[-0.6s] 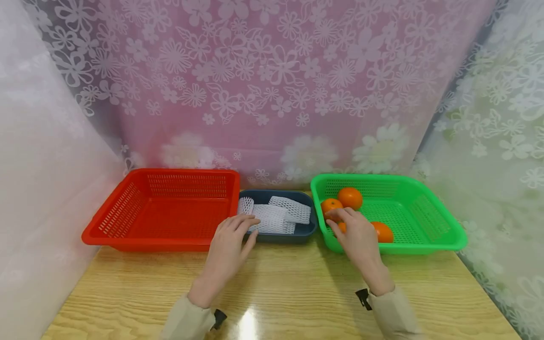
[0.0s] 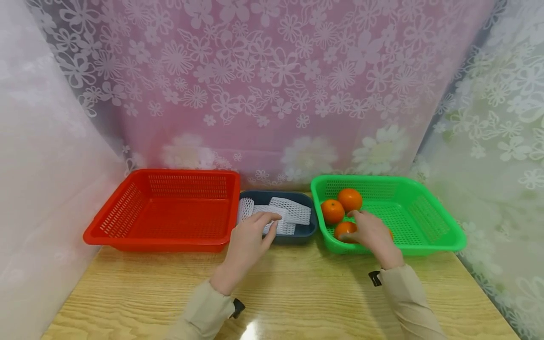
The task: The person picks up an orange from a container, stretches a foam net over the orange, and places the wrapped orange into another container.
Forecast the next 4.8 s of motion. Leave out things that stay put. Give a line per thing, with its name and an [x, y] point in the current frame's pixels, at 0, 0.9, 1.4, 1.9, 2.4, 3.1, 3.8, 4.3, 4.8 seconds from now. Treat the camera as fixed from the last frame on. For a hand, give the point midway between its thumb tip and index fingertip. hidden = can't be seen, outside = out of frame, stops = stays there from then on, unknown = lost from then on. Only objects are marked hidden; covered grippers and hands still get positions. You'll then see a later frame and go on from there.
orange: [345, 231] [347, 218] [333, 218] [306, 225] [288, 241] [280, 264] [278, 268] stops
left hand: [285, 220] [334, 219] [338, 218] [313, 223] [294, 239] [288, 260] stops
right hand: [349, 227] [348, 212] [334, 211] [319, 220] [297, 239] [288, 260] [287, 249] [288, 209] [292, 204]

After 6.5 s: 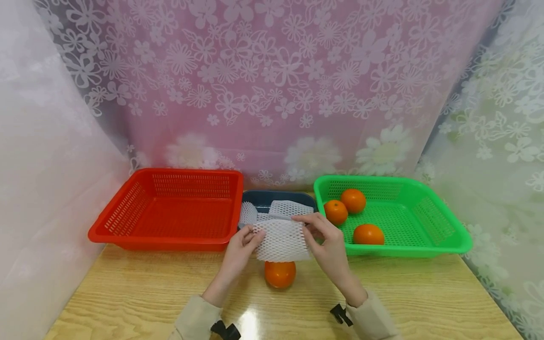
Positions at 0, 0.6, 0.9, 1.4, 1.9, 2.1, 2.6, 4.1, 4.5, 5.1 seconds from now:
orange: [280, 271] [280, 271] [280, 271] [280, 271] [281, 268] [281, 267] [282, 267] [276, 265] [280, 254] [277, 250]
white foam net: [281, 240] [283, 252] [280, 253] [277, 248] [277, 265] [277, 266] [279, 267] [278, 267] [280, 257] [278, 254]
left hand: [270, 232] [279, 233] [279, 237] [275, 235] [275, 249] [275, 251] [273, 252] [279, 246] [280, 240] [272, 235]
right hand: [303, 223] [285, 240] [287, 243] [300, 236] [302, 254] [301, 255] [302, 254] [290, 250] [299, 239] [300, 242]

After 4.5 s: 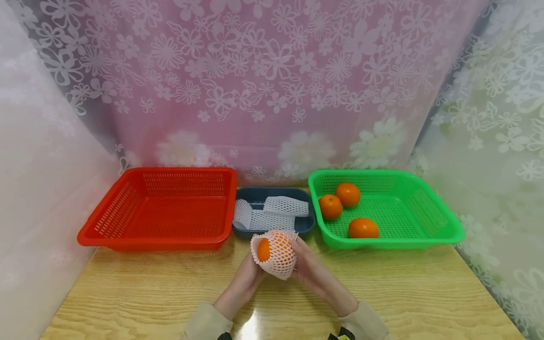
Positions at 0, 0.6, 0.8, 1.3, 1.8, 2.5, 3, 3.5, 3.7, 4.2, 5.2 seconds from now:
orange: [275, 252] [272, 248] [269, 246] [276, 245] [276, 245] [276, 240] [271, 239] [202, 195] [203, 198] [211, 216] [211, 220]
white foam net: [275, 255] [273, 251] [270, 251] [276, 246] [275, 247] [277, 242] [272, 241] [204, 194] [204, 199] [212, 216] [209, 220]
left hand: [275, 237] [266, 232] [265, 231] [269, 231] [279, 229] [281, 234] [277, 232] [211, 190] [210, 195] [216, 217] [214, 202]
right hand: [294, 236] [295, 238] [295, 233] [285, 243] [284, 242] [289, 237] [290, 234] [292, 234] [291, 238] [294, 241] [355, 210]

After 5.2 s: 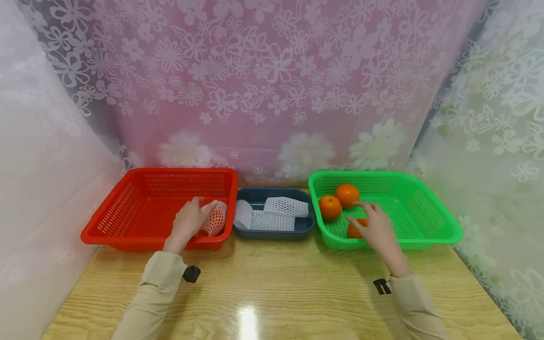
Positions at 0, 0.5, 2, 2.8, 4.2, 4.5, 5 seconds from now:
orange: [360, 230] [360, 228] [300, 233] [283, 245] [275, 268] stops
left hand: [215, 202] [212, 193] [308, 236] [290, 243] [285, 261] stops
right hand: [354, 211] [359, 220] [311, 218] [292, 241] [288, 241] [295, 215] [296, 209]

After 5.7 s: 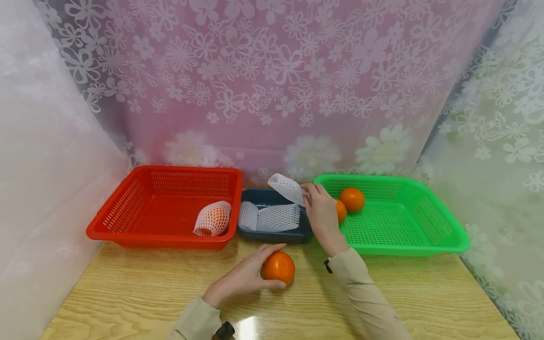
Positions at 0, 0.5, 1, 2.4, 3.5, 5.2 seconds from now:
white foam net: [288, 190] [285, 188] [275, 212] [277, 251] [278, 262] [277, 263]
left hand: [292, 263] [285, 243] [267, 227] [280, 238] [275, 247] [272, 240]
right hand: [307, 192] [304, 196] [293, 223] [286, 244] [299, 252] [295, 245]

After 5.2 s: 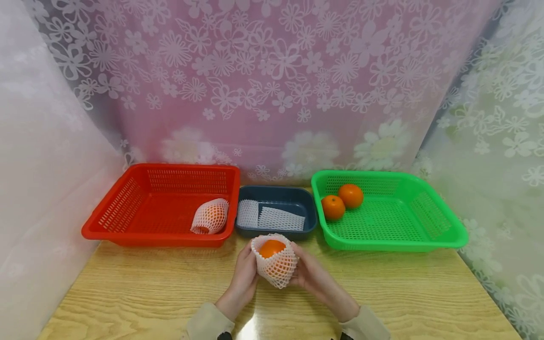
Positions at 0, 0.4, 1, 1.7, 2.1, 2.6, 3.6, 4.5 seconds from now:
orange: [275, 259] [275, 257] [275, 257] [275, 248] [287, 245] [288, 243] [199, 189] [185, 213]
white foam net: [275, 262] [273, 259] [276, 261] [275, 253] [286, 248] [288, 246] [199, 188] [185, 213]
right hand: [293, 243] [293, 241] [298, 243] [297, 235] [292, 241] [298, 234] [310, 223] [333, 207]

